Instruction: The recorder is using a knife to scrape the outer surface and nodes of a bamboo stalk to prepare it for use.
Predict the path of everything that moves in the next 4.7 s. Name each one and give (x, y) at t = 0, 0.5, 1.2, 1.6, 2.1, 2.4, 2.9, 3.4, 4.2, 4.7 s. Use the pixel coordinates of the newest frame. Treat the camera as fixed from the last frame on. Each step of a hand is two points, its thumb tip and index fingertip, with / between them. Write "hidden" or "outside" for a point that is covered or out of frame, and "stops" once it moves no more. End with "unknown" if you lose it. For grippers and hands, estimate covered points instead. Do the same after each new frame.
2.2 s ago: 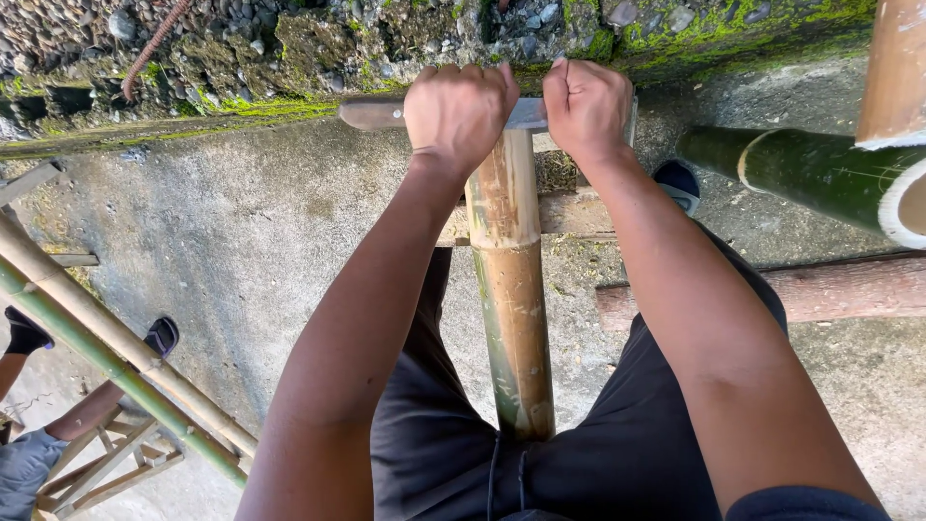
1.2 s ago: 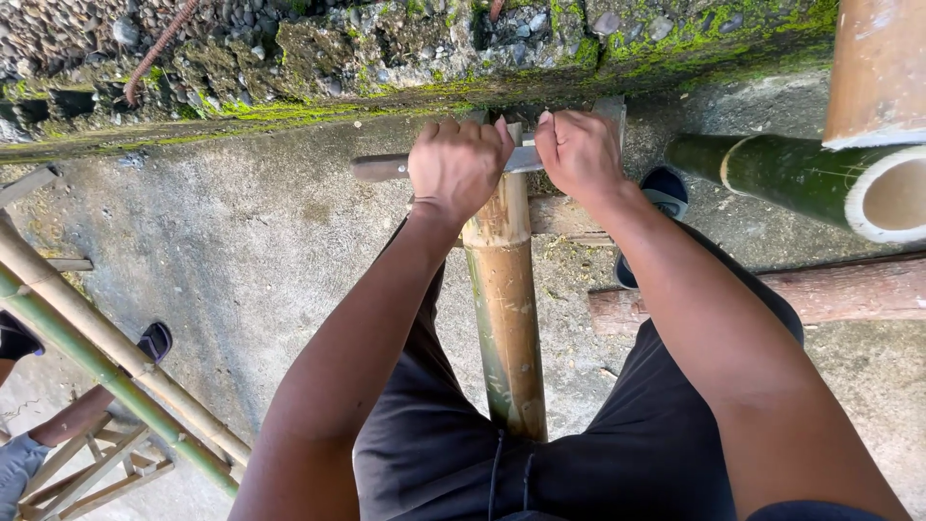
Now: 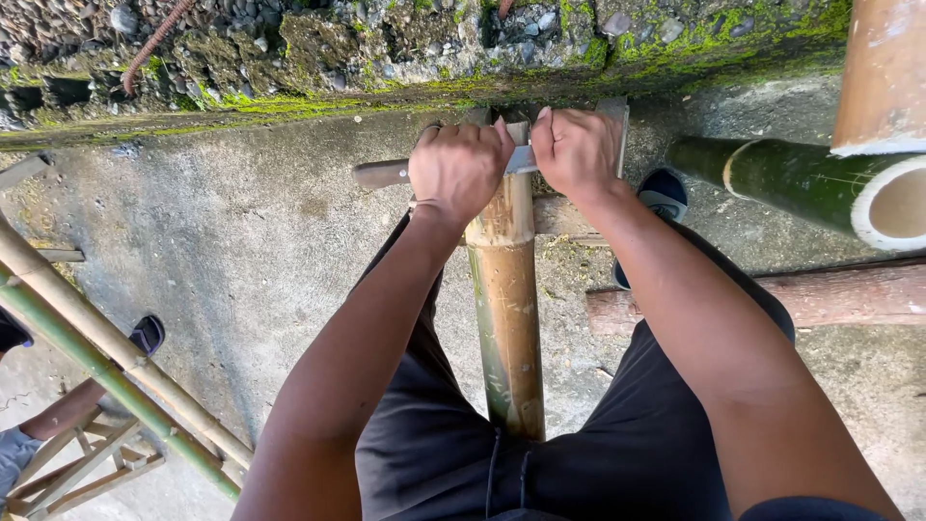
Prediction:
wooden-handled knife: (518, 159) (517, 145) (519, 166) (518, 182) (518, 201) (516, 219) (519, 163) (522, 194) (508, 175) (508, 194)
left hand: (502, 124)/(484, 152) (497, 106)/(480, 141) (503, 134)/(485, 159) (501, 150)/(484, 178) (499, 170)/(484, 198) (499, 190)/(482, 217) (506, 126)/(487, 156) (506, 163)/(489, 188) (487, 140)/(468, 173) (491, 162)/(470, 191)
right hand: (540, 112)/(553, 141) (543, 97)/(554, 132) (542, 117)/(556, 147) (541, 135)/(552, 162) (540, 161)/(551, 185) (537, 171)/(548, 197) (545, 115)/(557, 146) (546, 153)/(557, 180) (532, 127)/(543, 157) (530, 151)/(541, 179)

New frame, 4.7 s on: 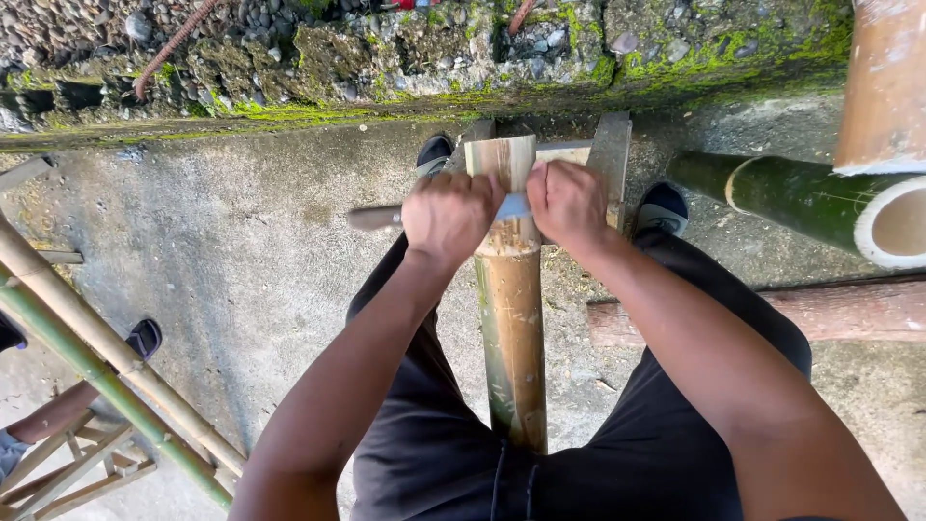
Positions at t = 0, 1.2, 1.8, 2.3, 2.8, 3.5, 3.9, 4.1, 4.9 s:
wooden-handled knife: (511, 207) (515, 191) (514, 170) (517, 202) (518, 217) (515, 212) (515, 220) (517, 211) (522, 186)
left hand: (495, 175)/(474, 202) (498, 161)/(479, 187) (496, 134)/(478, 163) (503, 173)/(483, 198) (504, 189)/(483, 213) (501, 181)/(482, 206) (501, 190)/(482, 214) (502, 182)/(484, 207) (508, 155)/(489, 177)
right hand: (533, 165)/(543, 192) (542, 146)/(546, 177) (523, 113)/(548, 151) (537, 153)/(548, 186) (537, 164)/(546, 199) (537, 166)/(549, 198) (535, 172)/(547, 207) (540, 160)/(550, 192) (548, 136)/(556, 169)

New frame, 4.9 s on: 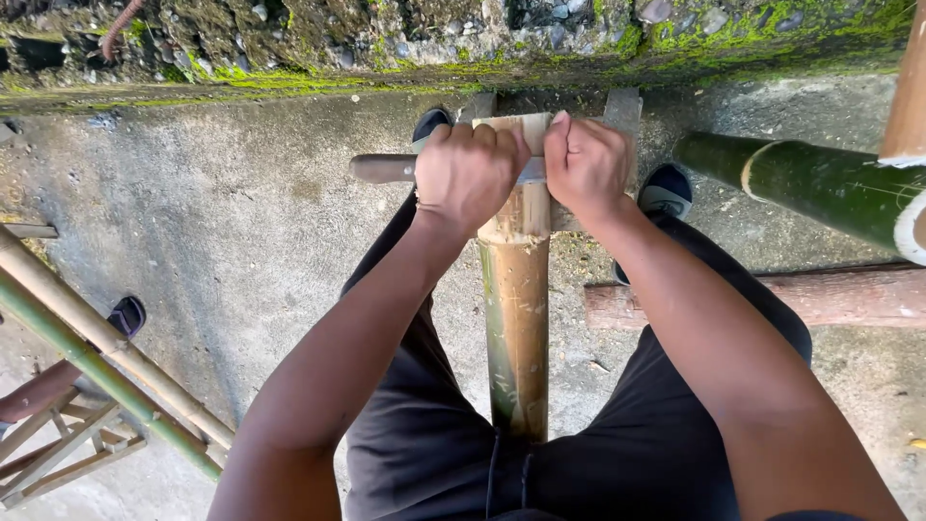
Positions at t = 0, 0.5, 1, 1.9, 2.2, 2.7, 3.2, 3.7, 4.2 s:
wooden-handled knife: (530, 169) (531, 181) (532, 187) (533, 219) (533, 183) (534, 218) (535, 210) (539, 229) (538, 185)
left hand: (517, 135)/(494, 159) (519, 149)/(495, 173) (517, 154)/(494, 182) (520, 187)/(497, 212) (521, 150)/(496, 178) (520, 186)/(501, 206) (520, 177)/(503, 199) (525, 197)/(507, 218) (537, 143)/(512, 166)
right hand: (559, 115)/(565, 151) (556, 125)/(566, 161) (554, 135)/(564, 170) (552, 162)/(562, 200) (558, 135)/(568, 170) (556, 171)/(562, 202) (560, 167)/(564, 198) (562, 177)/(571, 204) (572, 134)/(580, 167)

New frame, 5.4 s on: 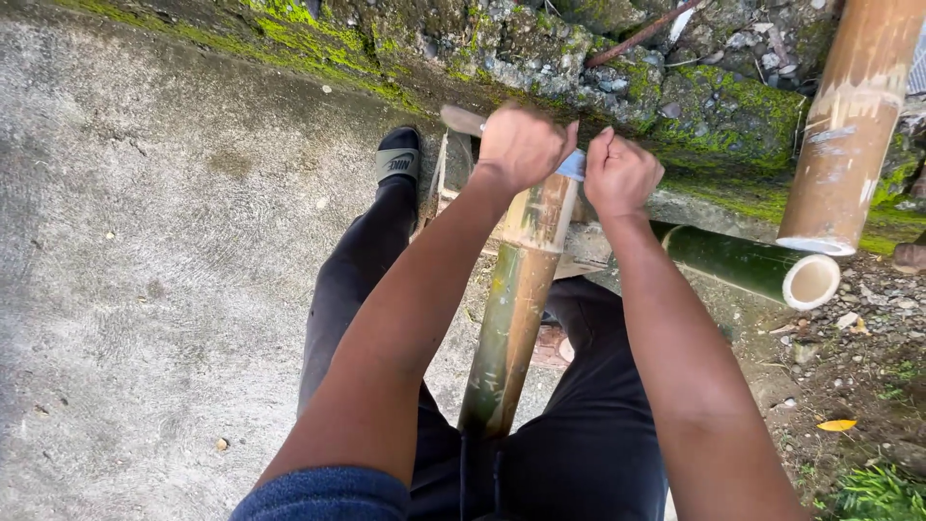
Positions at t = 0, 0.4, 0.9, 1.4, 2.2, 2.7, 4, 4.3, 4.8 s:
wooden-handled knife: (570, 164) (587, 142) (591, 141) (587, 146) (584, 163) (587, 140) (590, 137) (592, 142) (596, 141)
left hand: (575, 129)/(540, 157) (601, 99)/(560, 122) (605, 105)/(573, 117) (598, 107)/(558, 131) (596, 128)/(556, 149) (601, 98)/(563, 120) (599, 95)/(567, 113) (601, 105)/(567, 119) (610, 100)/(577, 114)
right hand: (606, 127)/(601, 160) (628, 105)/(621, 138) (629, 111)/(616, 143) (620, 114)/(611, 147) (618, 133)/(611, 163) (624, 106)/(612, 136) (624, 108)/(613, 137) (629, 115)/(612, 147) (636, 112)/(621, 142)

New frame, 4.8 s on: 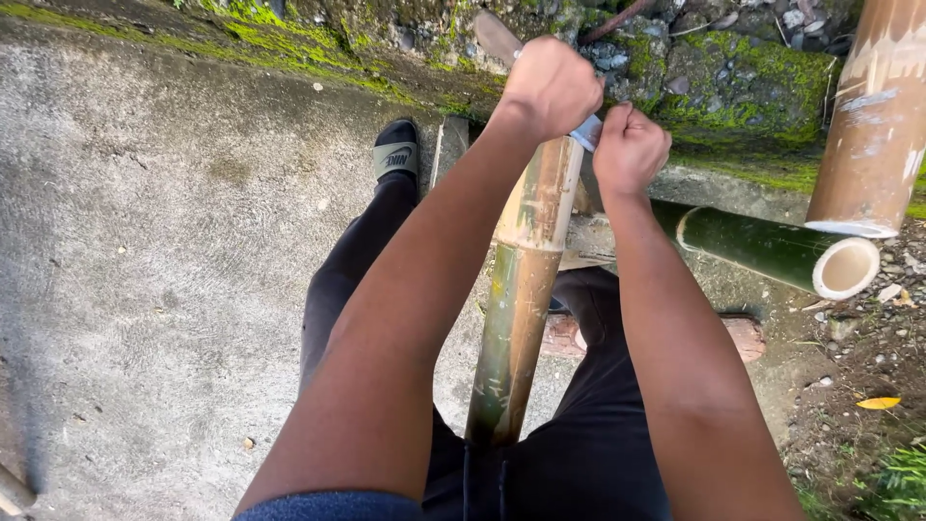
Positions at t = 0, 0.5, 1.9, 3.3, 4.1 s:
left hand: (597, 87)/(561, 104) (589, 96)/(549, 120) (602, 85)/(564, 104) (587, 88)/(549, 115) (577, 90)/(540, 117)

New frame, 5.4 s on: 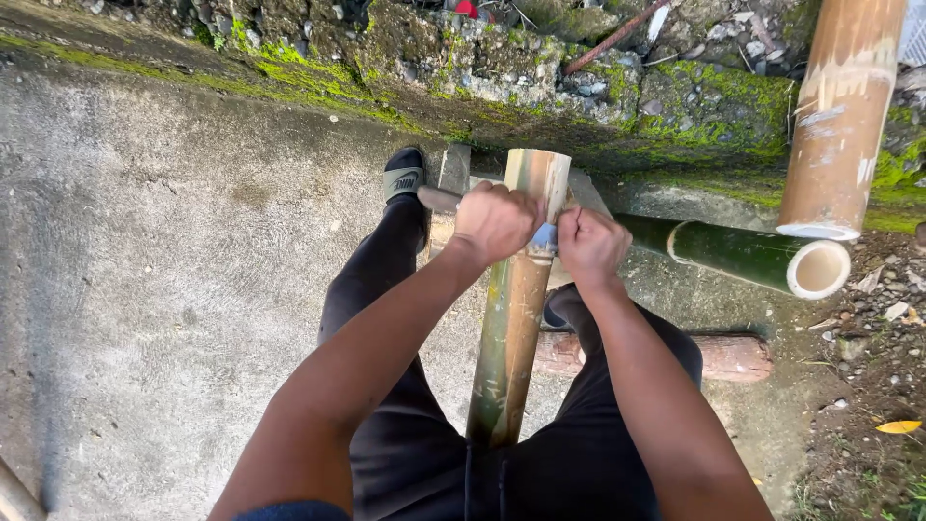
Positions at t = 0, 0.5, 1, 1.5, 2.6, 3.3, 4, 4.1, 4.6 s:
wooden-handled knife: (543, 236) (554, 155) (545, 192) (538, 238) (550, 169) (537, 243) (553, 149) (553, 150) (547, 172)
left hand: (541, 200)/(517, 218) (558, 116)/(528, 140) (544, 160)/(519, 179) (538, 206)/(513, 224) (551, 137)/(523, 156) (536, 213)/(513, 229) (559, 109)/(525, 133) (559, 110)/(523, 137) (549, 140)/(519, 159)
right hand: (573, 205)/(575, 224) (587, 120)/(588, 149) (576, 164)/(577, 188) (565, 208)/(568, 232) (579, 139)/(582, 163) (564, 214)/(565, 237) (584, 116)/(584, 147) (584, 117)/(583, 148) (574, 143)/(578, 169)

